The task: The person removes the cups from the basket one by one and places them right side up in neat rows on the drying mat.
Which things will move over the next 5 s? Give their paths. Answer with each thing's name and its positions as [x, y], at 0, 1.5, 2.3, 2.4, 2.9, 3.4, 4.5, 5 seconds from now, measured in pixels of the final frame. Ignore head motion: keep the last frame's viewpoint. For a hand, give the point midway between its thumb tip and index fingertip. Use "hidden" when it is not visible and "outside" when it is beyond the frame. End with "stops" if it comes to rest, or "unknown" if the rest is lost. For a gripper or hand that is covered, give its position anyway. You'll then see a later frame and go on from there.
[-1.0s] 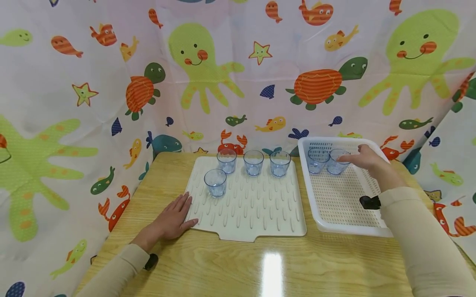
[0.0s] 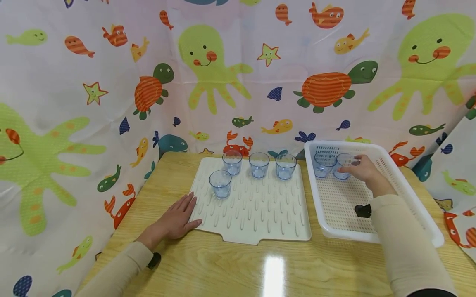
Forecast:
clear blue cup: [344, 167] [354, 158] [357, 151] [357, 152] [355, 155] [352, 158] [311, 180] [283, 180]
right hand: [347, 163] [357, 153] [361, 147] [360, 148] [358, 150] [355, 155] [312, 176] [284, 176]

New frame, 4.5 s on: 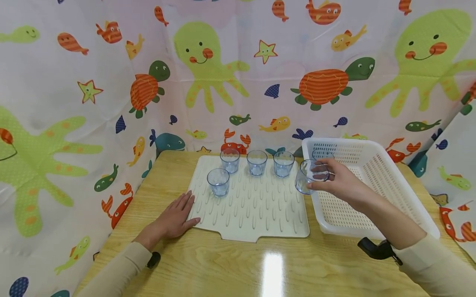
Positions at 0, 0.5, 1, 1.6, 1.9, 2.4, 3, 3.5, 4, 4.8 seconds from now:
clear blue cup: [309, 177] [282, 177] [254, 176] [258, 183] stops
right hand: [310, 174] [282, 174] [256, 173] [259, 179] [258, 179] [260, 179] [266, 187] [277, 193] [313, 182] [343, 160]

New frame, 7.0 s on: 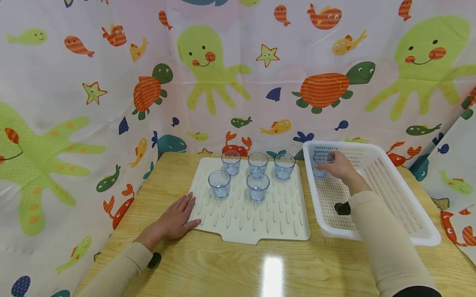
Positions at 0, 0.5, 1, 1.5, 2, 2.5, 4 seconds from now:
clear blue cup: [321, 165] [325, 160] [328, 155] [328, 160] [327, 165] [315, 174] [282, 187]
right hand: [325, 159] [329, 154] [330, 149] [330, 155] [328, 158] [317, 168] [287, 182]

